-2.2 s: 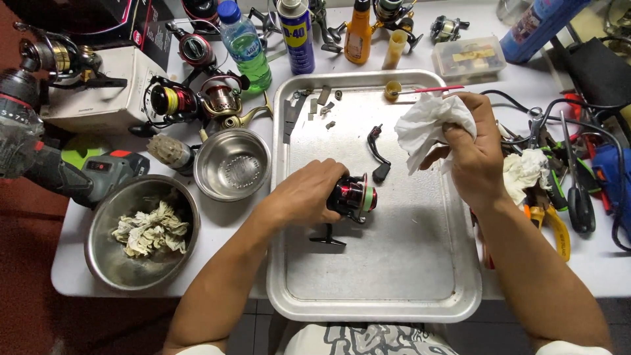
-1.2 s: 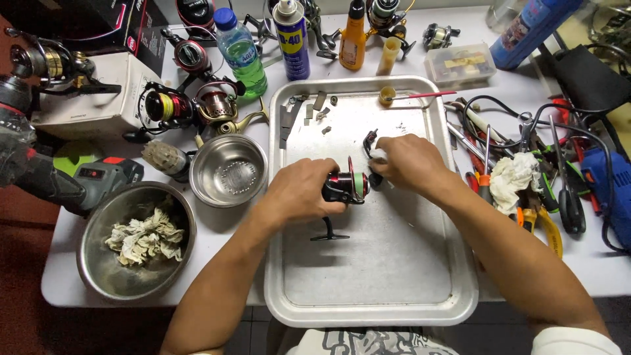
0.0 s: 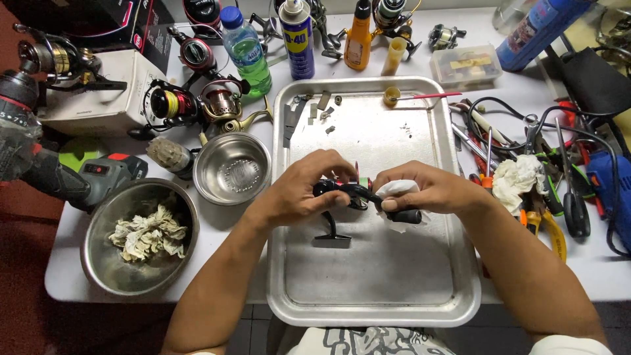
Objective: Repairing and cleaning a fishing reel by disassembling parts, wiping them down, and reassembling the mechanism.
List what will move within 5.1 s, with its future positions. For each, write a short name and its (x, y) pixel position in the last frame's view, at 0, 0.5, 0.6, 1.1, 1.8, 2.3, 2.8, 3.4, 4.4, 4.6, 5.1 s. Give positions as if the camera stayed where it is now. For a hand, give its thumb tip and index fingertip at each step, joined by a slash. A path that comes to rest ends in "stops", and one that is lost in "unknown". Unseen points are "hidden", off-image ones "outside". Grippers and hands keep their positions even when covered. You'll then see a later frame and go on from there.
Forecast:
black reel crank handle: (373, 197) (336, 180) (337, 179) (359, 192) (357, 200) (358, 191) (360, 173) hidden (363, 182) (364, 174) (352, 168)
white tissue: (399, 195) (358, 188) (360, 191) (385, 213) (385, 230) (369, 203) (376, 207) (385, 176) (381, 176) (387, 178) (365, 150)
left hand: (352, 203)/(357, 177) (355, 175)/(345, 177) (357, 178)/(346, 178) (362, 200)/(360, 184) (359, 208)/(361, 188) (371, 198)/(359, 194) (359, 208)/(354, 169) (355, 191)/(357, 168) (363, 188)/(357, 176) (367, 189)/(362, 175) (360, 177)/(360, 175)
right hand: (377, 203)/(375, 208) (378, 181)/(356, 164) (375, 188)/(362, 170) (374, 202)/(372, 207) (378, 223)/(380, 230) (370, 197)/(366, 191) (373, 180)/(359, 184) (395, 150)/(366, 147) (372, 183)/(366, 165) (387, 169)/(384, 154) (391, 174)/(367, 150)

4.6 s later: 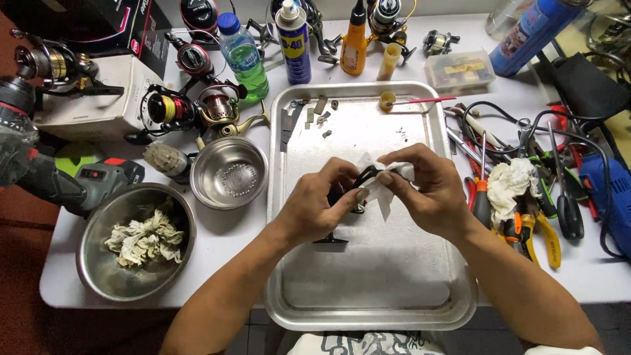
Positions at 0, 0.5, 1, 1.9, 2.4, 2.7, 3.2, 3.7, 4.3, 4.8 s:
black reel crank handle: (361, 178) (348, 173) (355, 187) (354, 195) (354, 194) (355, 175) (350, 180) (354, 176) (353, 178) (358, 185)
white tissue: (385, 181) (363, 155) (383, 188) (385, 197) (381, 193) (398, 160) (375, 186) (411, 154) (404, 187) (389, 198)
left hand: (365, 193)/(359, 179) (358, 181)/(358, 179) (362, 193)/(360, 187) (363, 203)/(358, 195) (359, 201)/(354, 194) (350, 189)/(348, 181) (354, 190)/(354, 182) (351, 186)/(353, 181) (351, 190)/(350, 181) (357, 198)/(358, 185)
right hand: (384, 172)/(381, 158) (388, 178)/(364, 154) (383, 177)/(374, 166) (383, 189)/(371, 179) (380, 190)/(379, 182) (411, 136)/(402, 142) (375, 176)/(365, 161) (431, 128)/(415, 137) (434, 161)/(409, 154) (389, 192)/(378, 184)

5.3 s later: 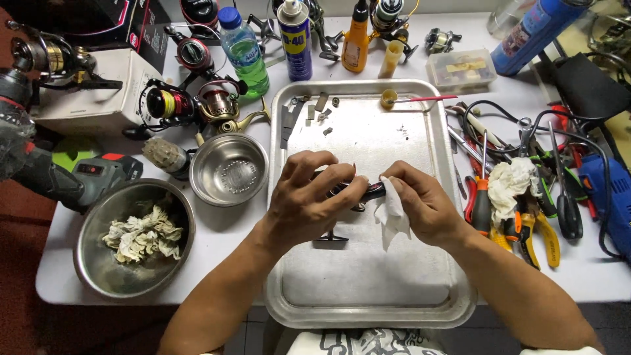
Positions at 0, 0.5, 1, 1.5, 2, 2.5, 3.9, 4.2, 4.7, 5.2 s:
black reel crank handle: (363, 192) (369, 196) (364, 203) (336, 175) (380, 186) (373, 193) (367, 206) (351, 183) (364, 199) (369, 200)
white tissue: (392, 212) (391, 207) (390, 201) (376, 217) (404, 180) (397, 192) (394, 200) (394, 212) stops
left hand: (358, 189)/(366, 185) (369, 197)/(376, 188) (355, 188)/(367, 165) (342, 169)/(313, 139) (372, 231)/(368, 205) (363, 239)/(369, 212) (360, 243)/(359, 225) (329, 171)/(320, 151) (349, 208)/(343, 193) (359, 218)/(353, 197)
right hand: (394, 182)/(379, 194) (402, 181)/(390, 195) (401, 178)/(390, 189) (384, 196)/(372, 204) (418, 155)/(408, 169) (409, 167)/(402, 181) (409, 174)/(402, 189) (406, 186)/(396, 200) stops

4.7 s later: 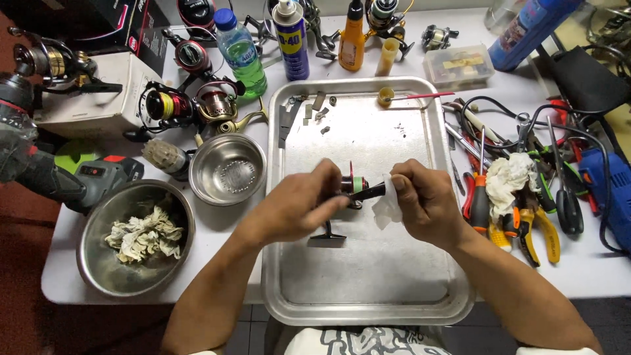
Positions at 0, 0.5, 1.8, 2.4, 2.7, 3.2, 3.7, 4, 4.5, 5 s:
black reel crank handle: (358, 195) (362, 197) (345, 192) (345, 195) (348, 194) (349, 184) (349, 181) (345, 176) (354, 196) (358, 199)
white tissue: (386, 204) (384, 204) (405, 198) (386, 191) (382, 205) (381, 206) (375, 209) (385, 182) (376, 216) (393, 232)
left hand: (343, 205)/(338, 190) (353, 214)/(347, 194) (348, 201)/(354, 184) (355, 201)/(359, 189) (359, 199)/(364, 187) (356, 187)/(357, 180) (351, 187)/(350, 181) (348, 182)/(347, 177) (359, 199)/(358, 194) (354, 196)/(356, 191)
right hand: (399, 177)/(392, 193) (396, 177)/(389, 196) (404, 157)/(384, 179) (391, 163)/(395, 156) (388, 180)/(387, 174) (387, 195)/(385, 171) (381, 181)/(370, 180) (393, 164)/(383, 163) (380, 198)/(372, 203) (385, 192)/(376, 208)

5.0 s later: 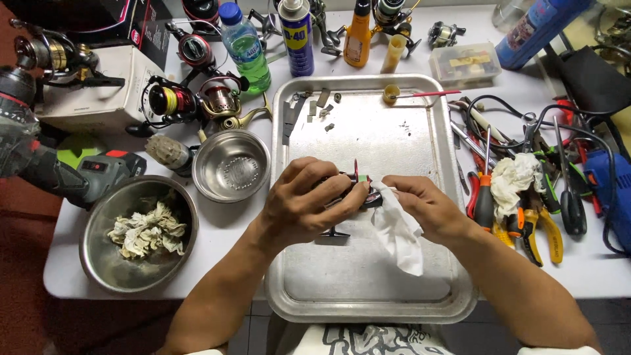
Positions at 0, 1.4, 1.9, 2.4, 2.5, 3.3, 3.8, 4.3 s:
black reel crank handle: (365, 198) (324, 175) (322, 169) (340, 193) (344, 195) (357, 228) (364, 244) (374, 255)
white tissue: (398, 231) (393, 180) stops
left hand: (362, 195)/(364, 191) (324, 182)/(339, 168) (313, 170)/(336, 169) (333, 187)/(357, 200) (336, 192)/(359, 205) (367, 215)/(369, 235) (371, 233)/(370, 238) (370, 250)/(378, 246)

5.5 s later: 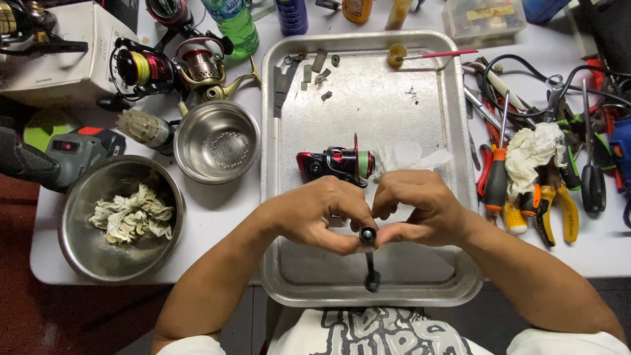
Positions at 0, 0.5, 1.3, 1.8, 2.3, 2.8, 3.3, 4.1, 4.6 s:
black reel crank handle: (369, 251) (357, 205) (350, 159) (352, 172) (347, 177) (355, 181) (349, 181) (341, 167) (341, 162)
crumpled stained off-white tissue: (532, 155) (532, 155) (532, 155) (505, 167) (395, 177) (399, 183) (388, 178) (374, 175) (374, 175)
left hand: (370, 246)/(377, 242) (360, 206)/(374, 205) (359, 168)/(355, 170) (378, 189)/(369, 177) (369, 180)/(369, 163) (369, 188)/(374, 173) (363, 185)/(365, 178) (362, 169)/(364, 158) (363, 167)/(366, 153)
right hand: (372, 245)/(378, 220) (399, 182)/(396, 146) (545, 175)/(509, 155) (511, 171)/(513, 148) (384, 190)/(374, 174) (385, 181)/(379, 176) (394, 171)/(383, 168) (511, 297)/(544, 314) unknown

